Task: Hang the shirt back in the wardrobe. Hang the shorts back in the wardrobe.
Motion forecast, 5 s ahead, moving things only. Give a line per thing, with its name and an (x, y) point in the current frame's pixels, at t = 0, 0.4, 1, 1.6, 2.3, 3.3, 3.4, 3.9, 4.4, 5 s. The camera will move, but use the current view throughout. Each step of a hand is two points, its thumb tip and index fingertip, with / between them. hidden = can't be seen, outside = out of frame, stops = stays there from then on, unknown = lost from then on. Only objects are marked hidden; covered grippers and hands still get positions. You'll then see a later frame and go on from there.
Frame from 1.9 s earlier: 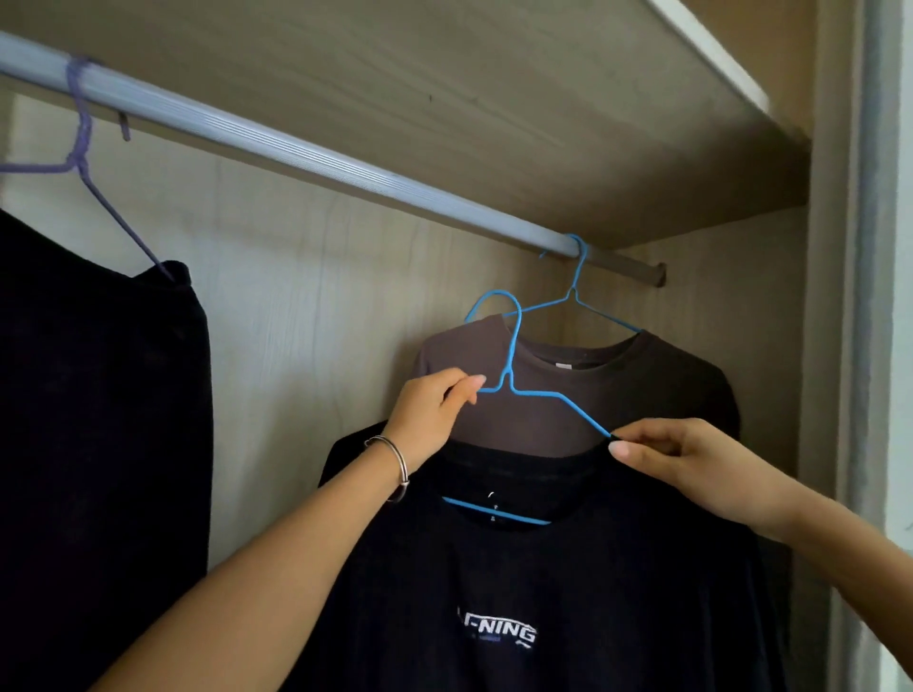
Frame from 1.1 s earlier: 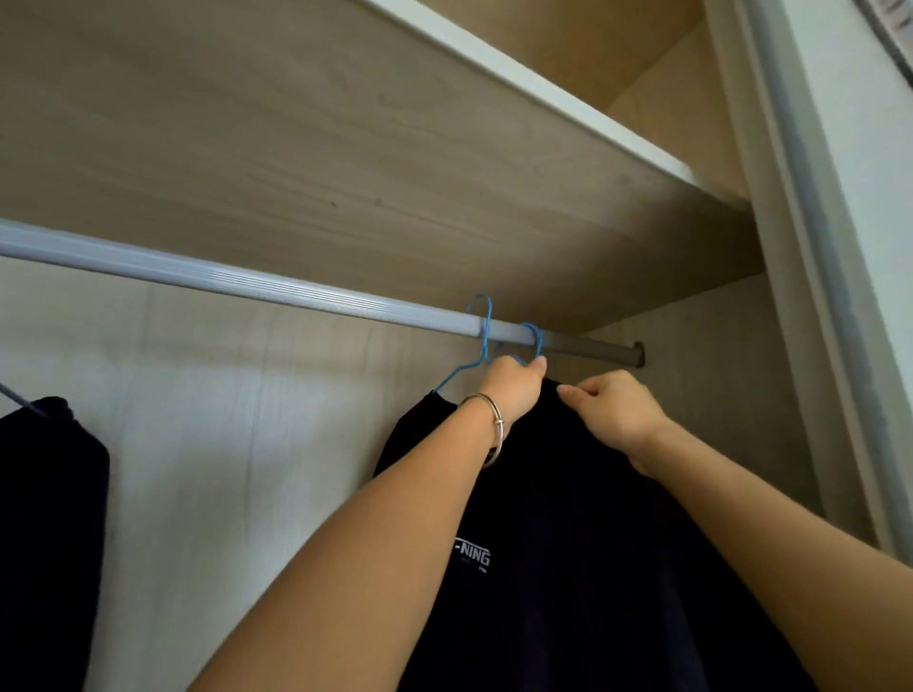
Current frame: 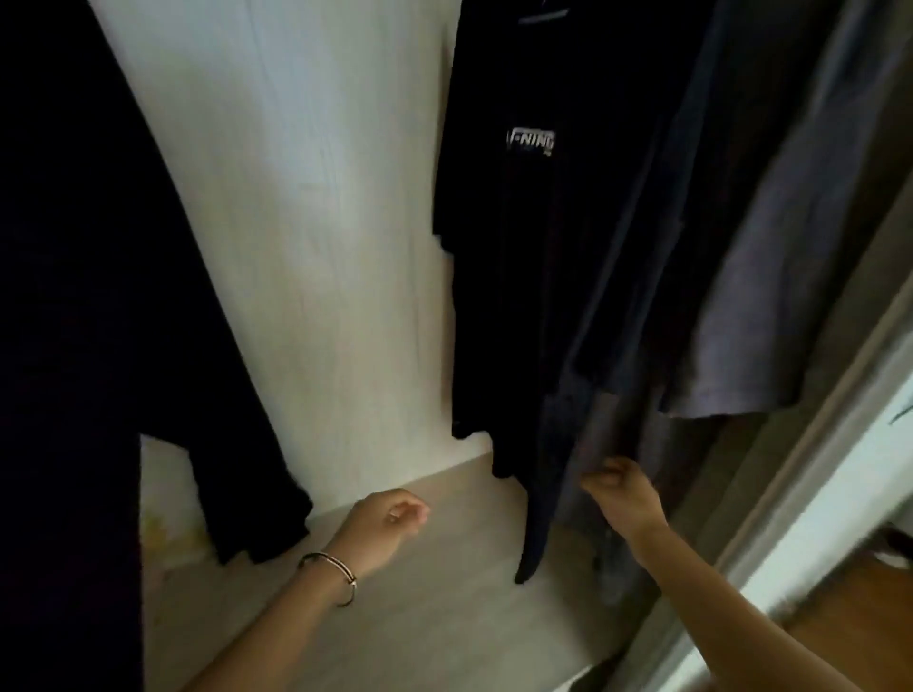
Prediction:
left hand: (429, 518)/(430, 525) outside unknown
right hand: (573, 478)/(589, 467) outside outside outside unknown

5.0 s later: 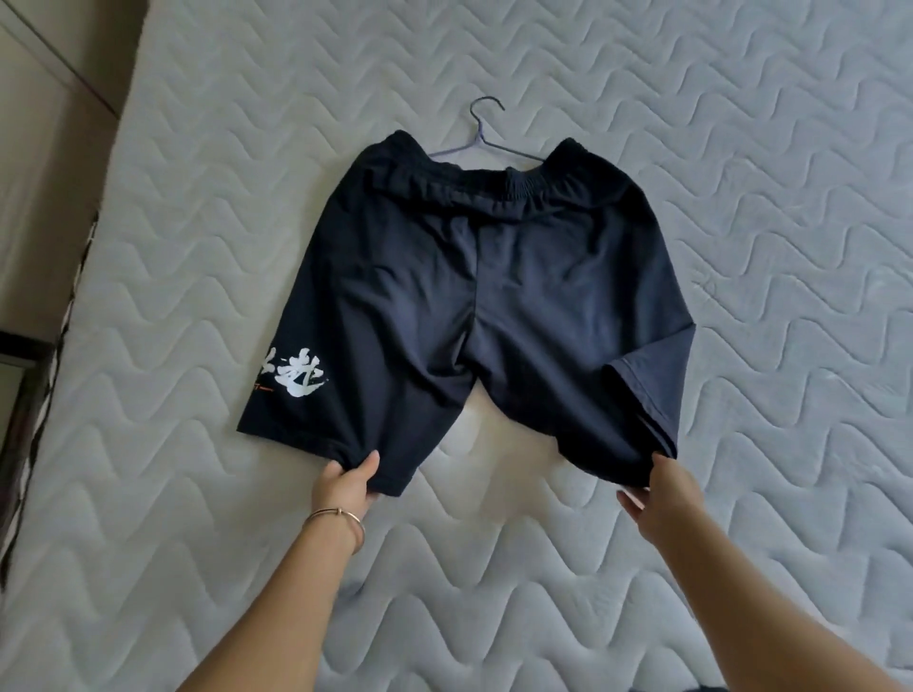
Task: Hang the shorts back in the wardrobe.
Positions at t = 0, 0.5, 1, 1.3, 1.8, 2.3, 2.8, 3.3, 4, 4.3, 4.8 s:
navy shorts on purple hanger: (474, 307) (498, 489) (504, 506) (501, 502) (508, 493) (503, 461) (528, 490) hidden hidden hidden hidden
left hand: (377, 455)/(370, 457) outside (406, 642)/(413, 669) (475, 572)/(488, 585) (493, 464)/(473, 411) (484, 479)/(451, 392) (491, 393)/(499, 403) unknown
right hand: (648, 452)/(646, 448) outside (660, 655)/(644, 568) outside (599, 429)/(593, 423) (542, 307)/(552, 281) (592, 284)/(584, 297) unknown

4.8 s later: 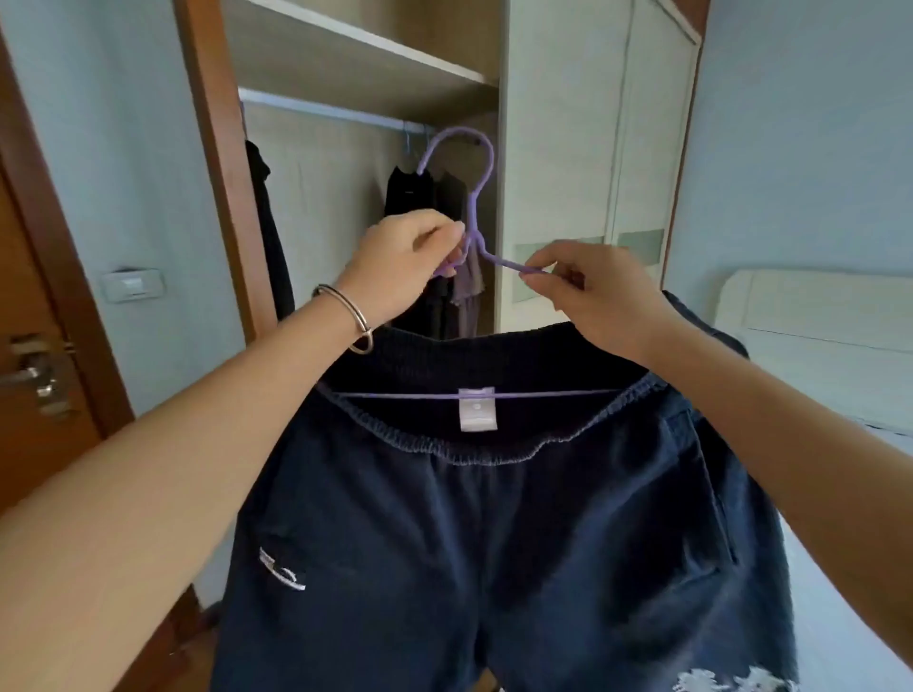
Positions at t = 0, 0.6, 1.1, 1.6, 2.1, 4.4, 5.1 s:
navy shorts on purple hanger: (492, 535) (410, 437) (395, 395) (421, 358) (417, 276) (273, 262) (257, 223)
black trousers on purple hanger: (268, 235) (268, 235) (268, 235) (268, 235) (268, 235) (300, 217) (297, 175)
left hand: (456, 224)/(466, 250) (322, 246)/(307, 290) (398, 231)/(394, 255) (421, 231)/(413, 248) (382, 178)/(383, 182) (254, 162)/(265, 163) (294, 200)/(278, 156)
right hand: (531, 266)/(522, 271) (435, 259)/(426, 260) (414, 254)/(413, 257) (480, 289)/(486, 290) (425, 204)/(423, 214) (294, 177)/(286, 164) (326, 230)/(316, 227)

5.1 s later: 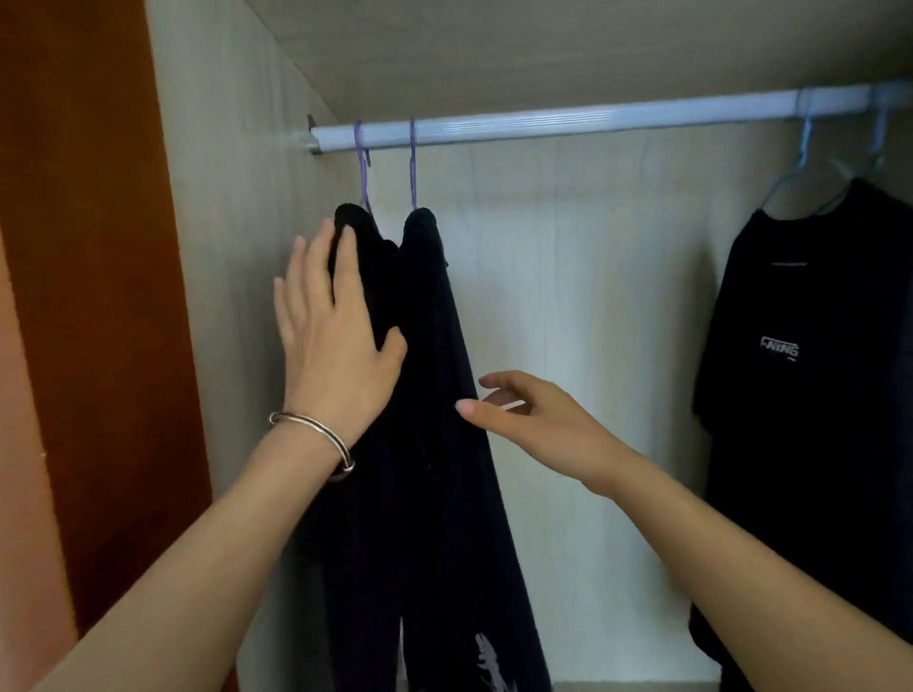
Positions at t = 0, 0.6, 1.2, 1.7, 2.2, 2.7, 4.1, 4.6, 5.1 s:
black T-shirt on blue hanger: (806, 414) (878, 404) (812, 351) (598, 370) (484, 362) (463, 370) (464, 562) stops
gray T-shirt on blue hanger: hidden outside outside (725, 352) (577, 356) (543, 361) (561, 688) stops
navy shorts on purple hanger: (449, 485) (449, 485) (449, 485) (449, 485) (449, 485) (449, 485) (368, 567) (397, 628) (397, 628)
black trousers on purple hanger: (357, 499) (357, 499) (357, 499) (357, 499) (357, 499) (357, 499) (357, 499) outside outside
left hand: (391, 323)/(342, 222) (893, 210)/(880, 215) (813, 197)/(812, 199) (585, 184)/(577, 199) (486, 198)/(478, 204) (467, 202)/(463, 209) outside unknown
right hand: (457, 401)/(467, 379) outside outside (687, 203)/(670, 215) (572, 218)/(567, 227) (532, 224)/(538, 224) outside outside outside

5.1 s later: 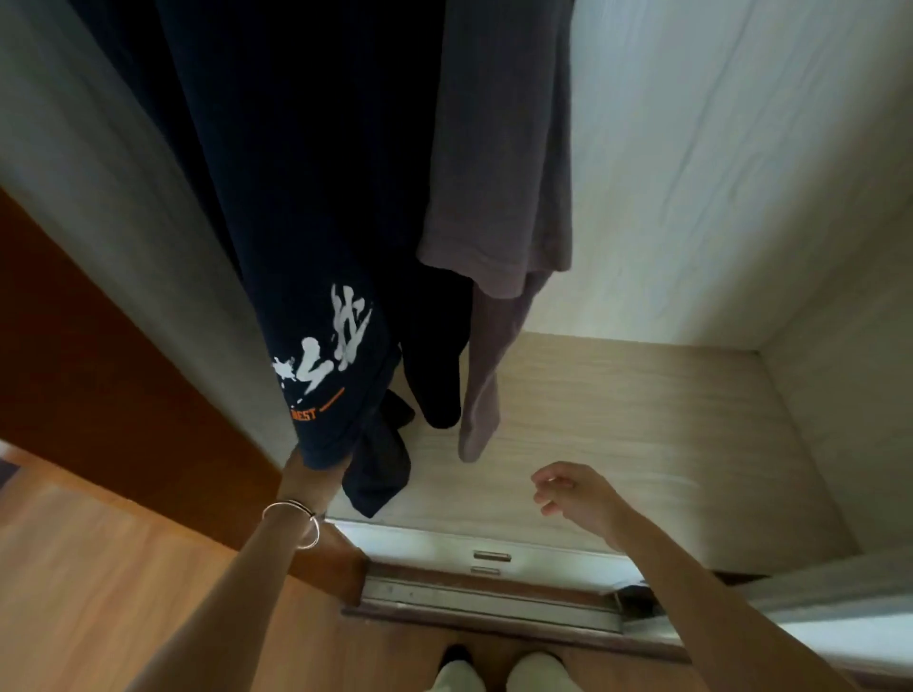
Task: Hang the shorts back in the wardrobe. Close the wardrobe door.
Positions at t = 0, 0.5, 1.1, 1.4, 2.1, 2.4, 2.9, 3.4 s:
white sliding wardrobe door: (842, 628) (842, 628) (842, 628) outside outside outside (607, 317) (396, 250)
left hand: (358, 450)/(345, 452) outside outside outside outside (714, 554)/(661, 488) (393, 488)/(278, 402) (185, 463)/(27, 408)
right hand: (544, 494)/(532, 491) outside outside outside outside outside (377, 396)/(344, 330) (113, 411)/(38, 320)

